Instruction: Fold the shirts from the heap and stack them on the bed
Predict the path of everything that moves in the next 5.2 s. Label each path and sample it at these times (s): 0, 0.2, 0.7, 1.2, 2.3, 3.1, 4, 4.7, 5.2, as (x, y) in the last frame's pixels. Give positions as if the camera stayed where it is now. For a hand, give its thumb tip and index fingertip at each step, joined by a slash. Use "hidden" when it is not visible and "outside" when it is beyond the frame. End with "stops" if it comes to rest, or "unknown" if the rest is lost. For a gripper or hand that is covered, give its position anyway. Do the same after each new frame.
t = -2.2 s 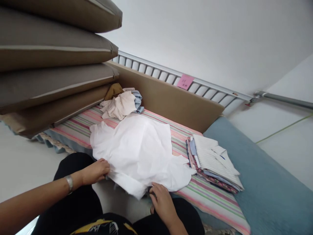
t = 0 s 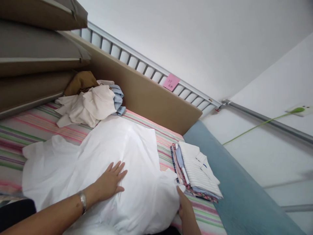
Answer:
white shirt: (117, 173) (119, 174) (108, 165) (107, 159) (103, 170) (102, 175) (94, 177) (98, 173) (97, 169)
left hand: (124, 188)/(127, 172) (128, 184)/(131, 166) (117, 151)/(117, 151) (122, 156)/(126, 153) (102, 157)/(99, 160) (91, 168)/(93, 162) (55, 147)/(54, 139) (96, 154)/(97, 155) (126, 187)/(126, 184)
right hand: (177, 186)/(176, 188) (179, 175)/(179, 175) (150, 141)/(149, 141) (149, 137)/(149, 136) (139, 156)/(139, 155) (121, 218)/(119, 231) (118, 156)/(119, 152) (117, 182)/(119, 174) unknown

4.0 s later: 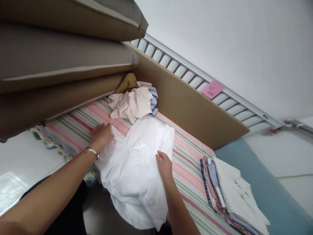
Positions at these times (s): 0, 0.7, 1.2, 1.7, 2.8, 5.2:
white shirt: (137, 166) (139, 164) (141, 160) (138, 160) (131, 158) (154, 157)
left hand: (112, 134)/(110, 127) (140, 148)/(140, 148) (168, 185)/(167, 182) (159, 209)/(159, 201) (109, 136)/(108, 135) unknown
right hand: (156, 154)/(156, 151) (155, 178)/(155, 170) unknown

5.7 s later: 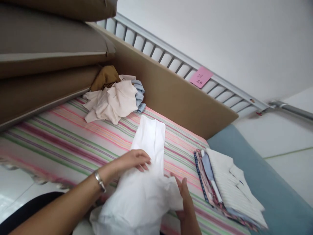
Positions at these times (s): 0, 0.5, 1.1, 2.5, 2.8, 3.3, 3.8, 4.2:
white shirt: (143, 183) (144, 188) (142, 199) (142, 180) (142, 161) (140, 154) (141, 157) (141, 167)
left hand: (150, 164)/(149, 163) (109, 233)/(113, 204) (88, 218)/(95, 204) (127, 178)/(130, 180) (130, 178)/(133, 178) (136, 180)/(140, 181) (140, 188)/(140, 189) (133, 161)/(136, 158)
right hand: (184, 175)/(171, 172) (170, 196)/(169, 185) (167, 177)/(168, 155) (158, 159)/(157, 155) (147, 132)/(150, 135) (146, 120)/(147, 121) (146, 122)/(146, 121) (158, 143)/(159, 141)

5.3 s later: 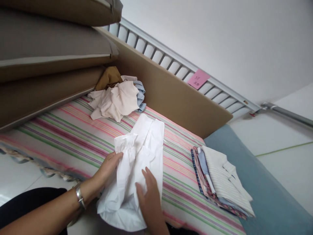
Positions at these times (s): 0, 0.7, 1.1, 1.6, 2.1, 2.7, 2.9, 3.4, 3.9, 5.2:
white shirt: (137, 170) (142, 175) (150, 179) (149, 170) (148, 173) (145, 176) (144, 177) (147, 157) (147, 148) (143, 175)
left hand: (125, 153)/(125, 157) (134, 159)/(132, 164) (153, 185)/(153, 178) (144, 176)/(149, 167) (144, 149)/(138, 143) (148, 156)/(147, 154) (131, 156)/(137, 154) (134, 155)/(135, 154) (139, 150)/(137, 154) (128, 151)/(128, 143)
right hand: (142, 182)/(145, 169) (172, 180)/(169, 174) (184, 191)/(181, 185) (156, 201)/(151, 193) (168, 208)/(167, 196) (165, 228)/(163, 205) (162, 225)/(159, 208) (165, 138)/(162, 144) (163, 124)/(163, 127) (174, 213)/(170, 208)

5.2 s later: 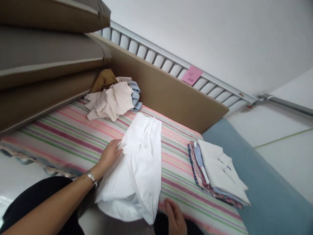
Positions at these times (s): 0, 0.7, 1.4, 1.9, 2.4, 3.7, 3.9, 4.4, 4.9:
white shirt: (137, 168) (138, 176) (143, 197) (145, 183) (142, 152) (141, 153) (144, 152) (142, 173) (145, 175)
left hand: (122, 147)/(122, 140) (109, 199)/(112, 192) (116, 233)/(118, 223) (125, 177)/(127, 165) (142, 142)/(144, 135) (144, 122)/(143, 119) (146, 118)/(145, 117) (137, 145)/(136, 149) (140, 143)/(140, 145)
right hand: (167, 203)/(165, 199) (146, 209)/(143, 202) (160, 227)/(156, 221) (171, 195)/(165, 187) (151, 146)/(151, 140) (152, 123)/(152, 121) (157, 120)/(156, 119) (159, 155)/(154, 154) (165, 154)/(158, 154)

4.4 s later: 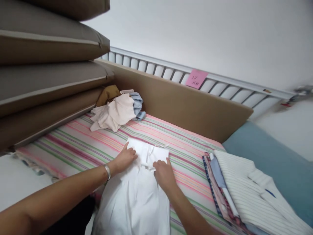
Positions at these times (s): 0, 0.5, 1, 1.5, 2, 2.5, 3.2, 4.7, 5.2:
white shirt: (139, 189) (140, 192) (142, 189) (140, 192) (139, 190) (142, 190) (144, 186) (151, 201) (148, 180)
left hand: (134, 156)/(134, 160) (136, 153)/(136, 156) (147, 159)/(146, 155) (148, 163)/(148, 154) (136, 147)/(137, 141) (136, 141)/(135, 138) (123, 169)/(135, 163) (123, 182)/(121, 187) (131, 164)/(129, 167)
right hand: (160, 167)/(155, 167) (165, 167)/(159, 166) (159, 163)/(156, 159) (150, 162)/(153, 154) (165, 155)/(167, 150) (169, 152)/(170, 152) (170, 199)/(161, 183) (183, 218)/(175, 207) (172, 173)/(168, 170)

